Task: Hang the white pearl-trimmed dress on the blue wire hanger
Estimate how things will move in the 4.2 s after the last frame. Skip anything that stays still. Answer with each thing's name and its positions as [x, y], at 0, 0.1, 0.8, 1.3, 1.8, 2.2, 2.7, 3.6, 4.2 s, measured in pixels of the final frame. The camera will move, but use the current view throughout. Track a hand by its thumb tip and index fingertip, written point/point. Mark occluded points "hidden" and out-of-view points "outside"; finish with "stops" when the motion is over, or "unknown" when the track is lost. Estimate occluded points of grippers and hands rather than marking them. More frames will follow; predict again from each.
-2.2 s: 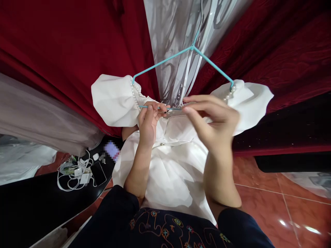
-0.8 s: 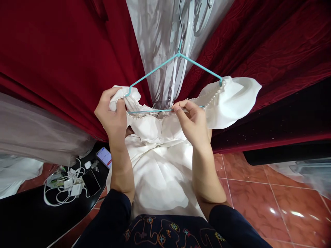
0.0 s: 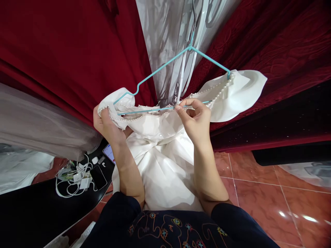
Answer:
white pearl-trimmed dress: [165, 148] [166, 148] [166, 152] [170, 151] [168, 149] [168, 150] [172, 153] [165, 152] [166, 151]
left hand: [105, 108]/[108, 108] [99, 112]/[101, 112] [148, 105]/[149, 104] [145, 103]/[146, 103] [142, 106]/[143, 105] [143, 104]/[144, 104] [150, 106]/[149, 104] [134, 114]/[133, 109] [125, 88]/[126, 86]
right hand: [175, 105]/[178, 109] [174, 107]/[177, 109] [171, 105]/[174, 107] [214, 106]/[222, 102] [237, 81]/[236, 82] [246, 112]/[248, 110] [195, 115]/[196, 112] [183, 110]/[185, 109] [184, 110]/[185, 109]

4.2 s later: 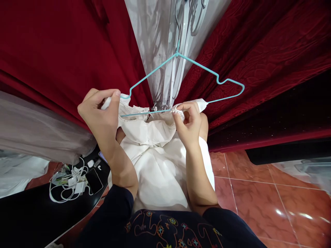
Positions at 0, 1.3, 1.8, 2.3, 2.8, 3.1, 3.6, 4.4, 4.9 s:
white pearl-trimmed dress: [158, 152] [162, 153] [170, 154] [171, 151] [169, 152] [168, 151] [166, 151] [166, 151] [165, 153]
left hand: [117, 91]/[118, 89] [147, 105]/[157, 105] [139, 106]/[146, 114] [139, 105]/[147, 114] [141, 106]/[149, 114] [141, 106]/[149, 113] [140, 110]/[141, 108] [92, 94]/[98, 90] [149, 122]/[151, 113]
right hand: [175, 111]/[176, 111] [175, 112]/[176, 111] [223, 121]/[224, 124] [232, 89]/[238, 92] [216, 106]/[226, 102] [178, 110]/[177, 111] [177, 111]/[180, 111] [178, 111]/[181, 112] [172, 110]/[176, 111]

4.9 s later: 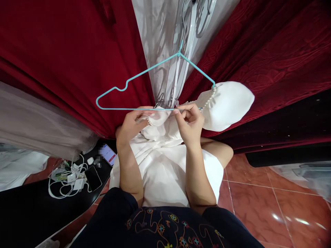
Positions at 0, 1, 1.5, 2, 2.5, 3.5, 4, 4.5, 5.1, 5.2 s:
left hand: [151, 121]/[153, 112] [148, 105]/[156, 111] [147, 105]/[154, 112] [151, 103]/[155, 108] [150, 104]/[154, 108] [117, 99]/[114, 94] [138, 85]/[139, 82] [161, 113]/[164, 116] [146, 103]/[147, 107] [147, 102]/[147, 107]
right hand: [175, 109]/[178, 111] [212, 91]/[214, 86] [233, 82]/[237, 83] [191, 129]/[191, 126] [183, 117]/[183, 109] [195, 110]/[192, 109] [191, 109]/[189, 109] [192, 110]/[191, 108] [210, 121]/[215, 120] [219, 116]/[226, 116]

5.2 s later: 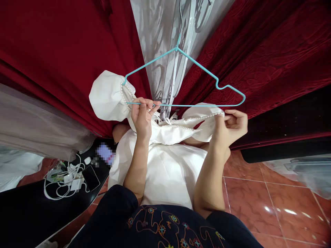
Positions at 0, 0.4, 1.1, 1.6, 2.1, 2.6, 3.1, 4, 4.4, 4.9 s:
left hand: [146, 100]/[145, 105] [144, 99]/[144, 104] [144, 98]/[144, 104] [138, 105]/[144, 109] [135, 98]/[133, 83] [99, 91]/[100, 82] [154, 114]/[153, 105] [153, 108]/[149, 108] stops
right hand: [218, 114]/[224, 114] [245, 84]/[251, 83] [175, 107]/[174, 98] [179, 108]/[176, 109] [179, 108]/[177, 111] [180, 107]/[177, 110] [178, 107]/[176, 110] [222, 78]/[221, 78] [232, 109]/[231, 110] [185, 105]/[183, 109]

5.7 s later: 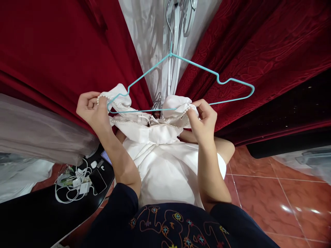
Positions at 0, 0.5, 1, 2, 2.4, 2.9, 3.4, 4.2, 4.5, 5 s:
left hand: [107, 92]/[102, 95] [133, 93]/[130, 86] [160, 109]/[163, 105] [142, 108]/[146, 113] [139, 104]/[143, 112] [138, 104]/[142, 112] [139, 103]/[142, 110] [135, 102]/[116, 93] [114, 98]/[116, 90] [137, 113]/[136, 110]

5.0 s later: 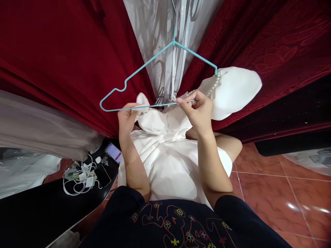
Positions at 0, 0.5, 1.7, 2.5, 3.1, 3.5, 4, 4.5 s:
left hand: [139, 109]/[138, 106] [145, 105]/[153, 107] [142, 102]/[148, 106] [144, 101]/[147, 104] [119, 106]/[119, 110] [106, 98]/[102, 97] [121, 89]/[118, 89] [139, 93]/[135, 87]
right hand: [178, 98]/[186, 105] [179, 99]/[185, 102] [228, 99]/[230, 101] [187, 100]/[183, 100] [195, 96]/[193, 99] [192, 98]/[190, 99] stops

